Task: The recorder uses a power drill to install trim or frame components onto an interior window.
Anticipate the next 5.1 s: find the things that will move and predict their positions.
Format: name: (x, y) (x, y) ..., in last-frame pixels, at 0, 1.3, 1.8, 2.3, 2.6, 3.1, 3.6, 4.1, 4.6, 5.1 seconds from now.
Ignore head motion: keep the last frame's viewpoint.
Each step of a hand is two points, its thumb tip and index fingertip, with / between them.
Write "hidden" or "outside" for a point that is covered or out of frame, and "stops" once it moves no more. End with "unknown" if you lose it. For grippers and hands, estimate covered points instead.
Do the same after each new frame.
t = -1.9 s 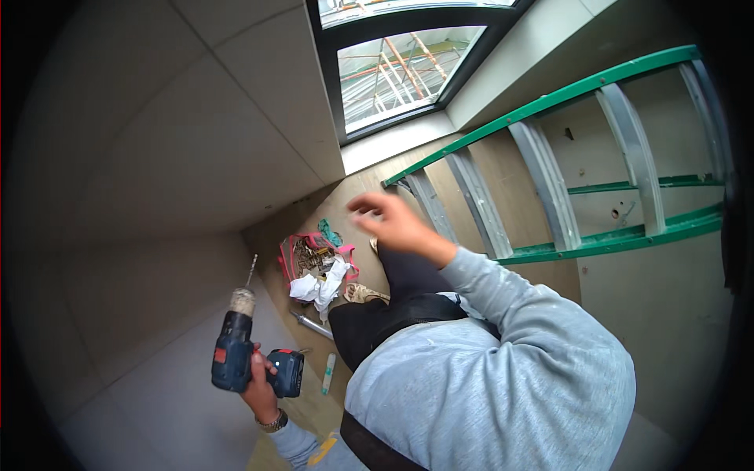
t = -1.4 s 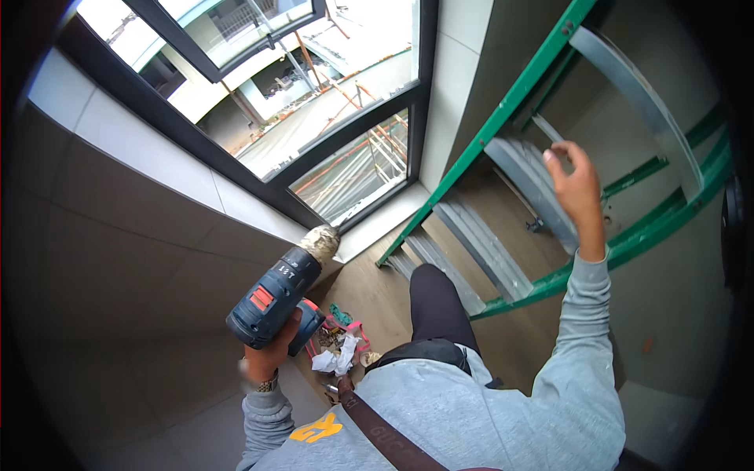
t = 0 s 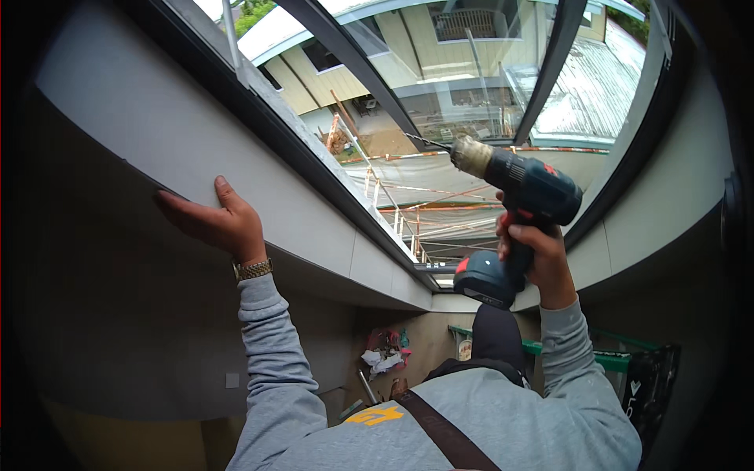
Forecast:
blue cordless power drill: (524, 180) outside outside outside outside outside outside outside stops
right hand: (515, 229)/(501, 204) (361, 1)/(346, 9) outside outside outside outside outside outside stops

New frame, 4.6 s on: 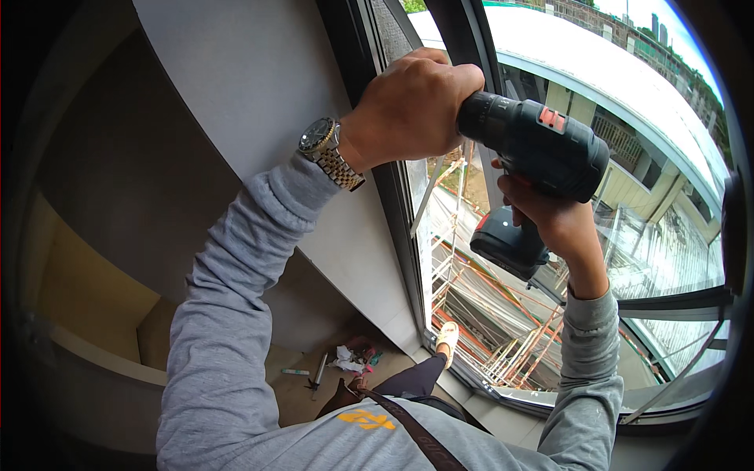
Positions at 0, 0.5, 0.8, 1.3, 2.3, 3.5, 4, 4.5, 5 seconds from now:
blue cordless power drill: (536, 138) (532, 143) (523, 147) (518, 143) (509, 149) (509, 142) (508, 141) (503, 150) (515, 134)
left hand: (458, 117)/(463, 102) (457, 124)/(462, 107) (442, 117)/(471, 78) outside outside outside outside outside outside

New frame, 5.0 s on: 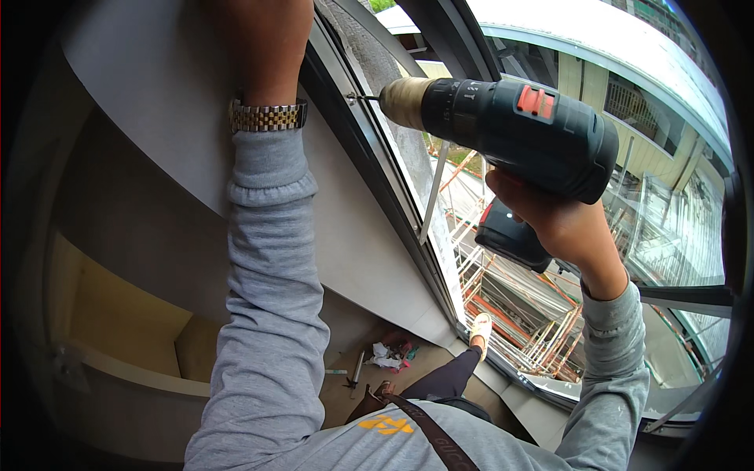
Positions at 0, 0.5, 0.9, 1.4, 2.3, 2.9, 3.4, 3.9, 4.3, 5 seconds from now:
blue cordless power drill: (512, 124) (500, 126) (511, 145) (578, 166) (551, 275) (567, 349) (631, 383) (636, 407) (642, 405) (654, 383)
right hand: (493, 196)/(495, 166) (488, 192)/(491, 163) (501, 210)/(495, 187) (546, 235)/(552, 191) (524, 306)/(524, 291) (532, 412)/(591, 358) unknown

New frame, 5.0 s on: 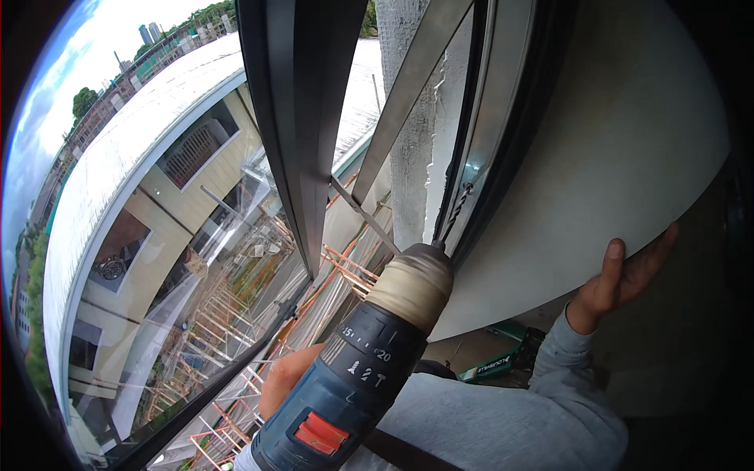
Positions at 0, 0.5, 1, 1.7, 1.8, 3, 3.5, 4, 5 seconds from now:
blue cordless power drill: (348, 394) (351, 400) (358, 408) (365, 408) (367, 409) (370, 410) (373, 412) stops
left hand: (409, 338)/(392, 331) (350, 374)/(338, 355) (336, 387)/(319, 360) (336, 391)/(326, 358) (334, 396)/(325, 366) (353, 403)/(346, 359) (369, 369)/(359, 344) (398, 310)/(394, 301) (356, 395)/(357, 364)
right hand: (621, 245)/(670, 214) (619, 256)/(668, 229) (451, 252)/(492, 210) (458, 260)/(491, 225) (460, 261)/(489, 223) (456, 264)/(466, 226) (456, 267)/(462, 228) (461, 264)/(470, 225) (462, 266)/(464, 228)

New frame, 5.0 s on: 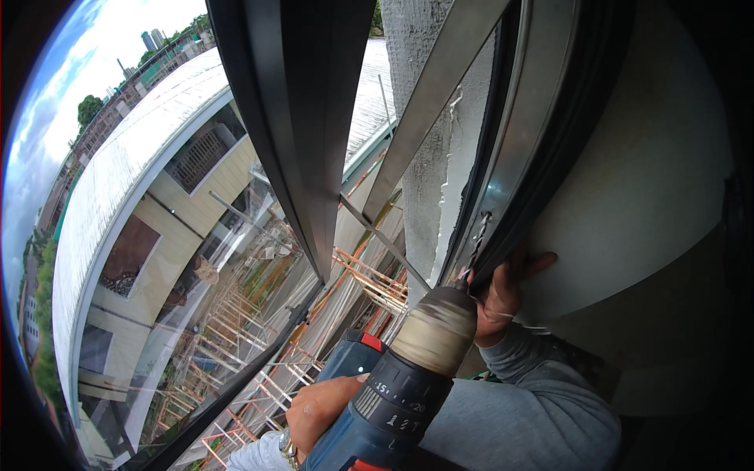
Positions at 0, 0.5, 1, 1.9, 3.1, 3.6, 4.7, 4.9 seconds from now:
blue cordless power drill: (386, 423) (388, 424) (387, 424) (388, 415) (378, 398) (370, 396) (376, 394) (389, 404)
left hand: (367, 406)/(369, 377) (382, 360)/(383, 337) (402, 330)/(404, 318) (406, 319)/(407, 313) (382, 398)/(361, 363) (370, 400)/(363, 381) (371, 394)/(363, 363) (383, 405)/(369, 367)
right hand: (470, 279)/(472, 243) (467, 277)/(470, 242) (468, 280)/(475, 243) (469, 278)/(472, 240) (467, 267)/(484, 233) (469, 260)/(495, 240) (464, 273)/(491, 250) (467, 277)/(491, 249)

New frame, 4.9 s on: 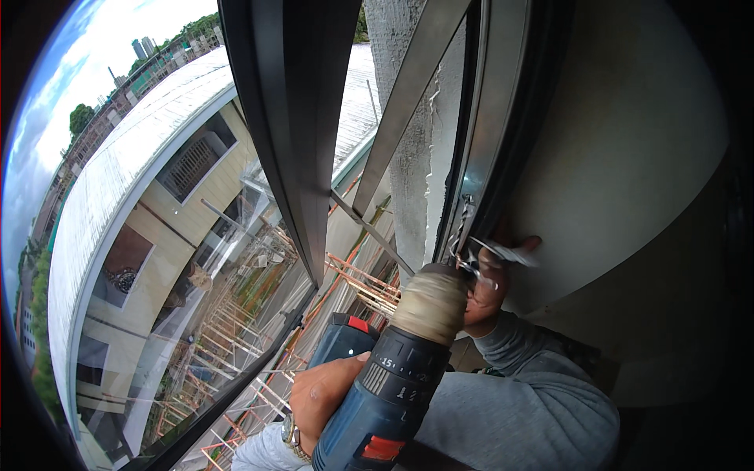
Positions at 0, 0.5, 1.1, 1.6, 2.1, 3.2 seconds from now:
blue cordless power drill: (385, 398) (393, 411) (390, 406) (393, 408) (392, 410) (378, 393)
left hand: (378, 399)/(362, 361) (371, 419)/(364, 364) (374, 399)/(359, 358) (349, 400)/(339, 366) (381, 404)/(368, 361) (374, 396)/(365, 365)
right hand: (457, 269)/(479, 237) (456, 271)/(458, 235) (457, 271)/(463, 234) (460, 271)/(467, 233) (452, 274)/(452, 240) (454, 271)/(473, 242)

